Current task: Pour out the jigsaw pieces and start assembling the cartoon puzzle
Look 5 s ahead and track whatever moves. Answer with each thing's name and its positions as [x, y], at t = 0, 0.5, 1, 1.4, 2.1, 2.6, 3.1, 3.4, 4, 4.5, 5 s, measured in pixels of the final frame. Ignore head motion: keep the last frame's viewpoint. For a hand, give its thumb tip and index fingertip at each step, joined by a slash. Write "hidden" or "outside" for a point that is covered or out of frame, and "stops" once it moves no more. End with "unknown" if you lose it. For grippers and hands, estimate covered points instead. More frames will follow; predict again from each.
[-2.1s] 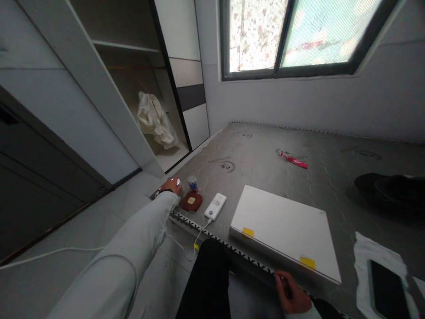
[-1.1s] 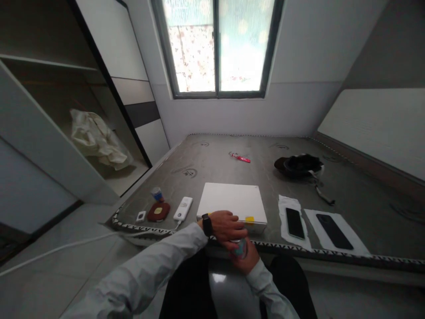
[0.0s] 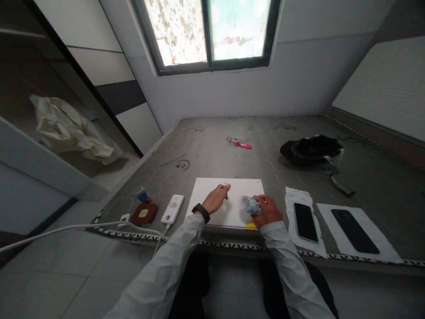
clear plastic jar: [250, 206] [255, 198] [254, 198] [251, 197] [244, 198] [240, 196] [237, 196] [243, 192] [249, 190] [246, 190] [244, 189]
round silver lid: [227, 186] [179, 196] [188, 204] stops
cartoon picture card: [252, 206] [258, 200] [257, 198] [254, 197] [245, 197] [241, 196] [238, 195] [243, 192] [250, 189] [247, 190] [244, 189]
pile of jigsaw pieces: hidden [243, 193] [230, 188] hidden hidden [192, 199] [189, 200] [189, 200] [188, 199] stops
left hand: [229, 185]/[227, 193] [184, 194]/[177, 191] [190, 208]/[188, 202] [183, 196]/[182, 191] [206, 198]/[209, 197] [208, 200]/[211, 198] [208, 200]/[211, 198] [208, 200]/[211, 198] [207, 200]/[211, 198] [208, 199]/[211, 198] [208, 195]/[211, 193]
right hand: [256, 211]/[252, 198] [252, 202]/[255, 192] [252, 201]/[254, 190] [254, 200]/[252, 188] [255, 198]/[244, 187] [252, 193]/[241, 186] [245, 189]/[239, 184] [248, 187]/[242, 183] [256, 184]/[249, 180] [254, 185]/[246, 180] [242, 196]/[240, 181]

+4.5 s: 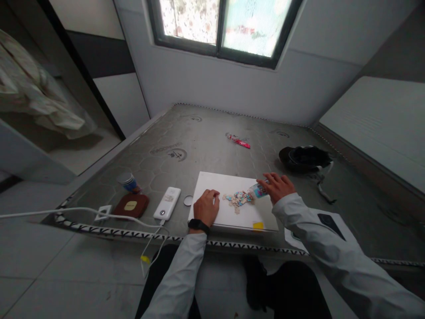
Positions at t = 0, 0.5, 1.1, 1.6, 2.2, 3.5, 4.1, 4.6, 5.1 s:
clear plastic jar: [258, 191] [260, 190] [247, 206] [255, 206] [258, 205] [259, 216] [286, 214] [272, 231] [270, 214]
cartoon picture card: [259, 191] [260, 190] [246, 206] [255, 207] [258, 206] [256, 216] [218, 186] [217, 185] [223, 193]
left hand: [217, 196]/[219, 195] [221, 193]/[225, 191] [233, 202]/[237, 201] [242, 199]/[241, 197] [242, 212]/[252, 194] [245, 210]/[242, 212] [203, 183]/[202, 181] [207, 188]/[206, 189] [185, 196]/[183, 189]
right hand: [268, 186]/[258, 180] [257, 197]/[256, 181] [255, 210]/[243, 195] [255, 215]/[250, 195] [259, 215]/[256, 193] [262, 224]/[253, 203] [281, 220]/[285, 203] [260, 238]/[268, 221] [254, 223]/[263, 207]

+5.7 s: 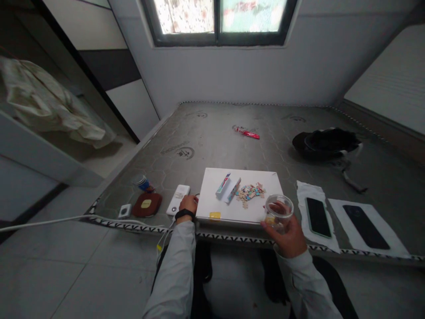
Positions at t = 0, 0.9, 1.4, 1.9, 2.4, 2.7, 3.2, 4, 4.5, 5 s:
clear plastic jar: [279, 213] [268, 223] [266, 216] [262, 217] [261, 218] [257, 220] [175, 176] [195, 184] stops
round silver lid: [197, 198] [228, 196] [221, 185] [196, 203] stops
left hand: [200, 199]/[197, 196] [218, 184]/[224, 183] [215, 180]/[214, 177] [198, 204]/[196, 203] [211, 199]/[211, 186] [251, 247]/[248, 216] [185, 182]/[174, 175] [196, 192]/[192, 181] [205, 192]/[222, 183] [212, 195]/[220, 192]
right hand: [262, 222]/[272, 205] [261, 230]/[268, 208] [258, 224]/[266, 205] [252, 226]/[260, 207] [245, 231]/[255, 211] [242, 235]/[253, 216] [265, 222]/[269, 212] [286, 218]/[286, 216] [279, 219]/[278, 218] [272, 220]/[270, 222]

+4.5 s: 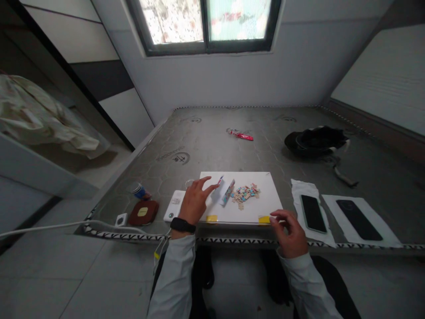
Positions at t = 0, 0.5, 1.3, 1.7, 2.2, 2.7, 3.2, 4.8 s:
cartoon picture card: [223, 191] [222, 189] [257, 230] [253, 217] [257, 210] [259, 208] [260, 207] [262, 210]
left hand: [200, 196]/[217, 186] [207, 199]/[215, 195] [240, 225]/[235, 226] [241, 207]/[236, 202] [247, 210]/[245, 213] [246, 201]/[239, 215] [245, 201]/[238, 214] [245, 204]/[240, 208]
right hand: [272, 218]/[272, 217] [266, 220]/[264, 221] [296, 240]/[260, 208] [271, 215]/[267, 212] [276, 209]/[270, 210] [282, 207]/[274, 210] [284, 207]/[277, 210] [284, 211]/[277, 213]

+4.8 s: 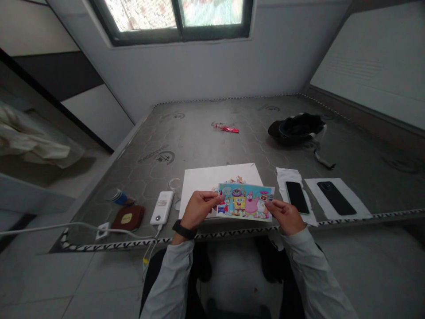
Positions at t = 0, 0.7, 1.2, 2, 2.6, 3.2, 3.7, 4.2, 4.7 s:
cartoon picture card: [245, 201] [246, 201] [240, 197] [234, 165] [222, 171] stops
pile of jigsaw pieces: [234, 181] [234, 181] [234, 181] [234, 181] [234, 181] [222, 189] [232, 185] [239, 187] [232, 187]
left hand: [227, 198]/[224, 203] [228, 197]/[222, 203] [224, 192]/[220, 198] [200, 187]/[201, 190] [193, 186]/[195, 190] [216, 197]/[218, 188] [228, 198]/[228, 186] [236, 198]/[237, 187] [217, 194]/[219, 190]
right hand: [266, 200]/[260, 202] [265, 202]/[261, 205] [264, 203]/[258, 203] [248, 166]/[249, 170] [237, 169]/[241, 170] [239, 185]/[236, 179] [245, 183]/[236, 178] [247, 183]/[240, 180] [244, 190]/[241, 186]

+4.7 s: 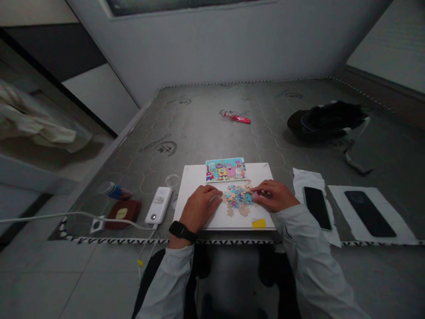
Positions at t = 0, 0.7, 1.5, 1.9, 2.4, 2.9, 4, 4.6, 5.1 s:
left hand: [220, 200]/[222, 194] [229, 199]/[229, 195] [217, 199]/[219, 196] [206, 199]/[209, 198] [206, 200]/[211, 199] [201, 198]/[208, 200] [218, 206]/[219, 200] [211, 204]/[211, 204] [215, 208]/[215, 207]
right hand: [253, 197]/[250, 191] [253, 189]/[252, 187] [245, 198]/[242, 194] [274, 197]/[273, 193] [257, 201]/[252, 198] [261, 197]/[261, 197] [247, 201]/[243, 196] [246, 201]/[244, 197] [233, 211]/[233, 207]

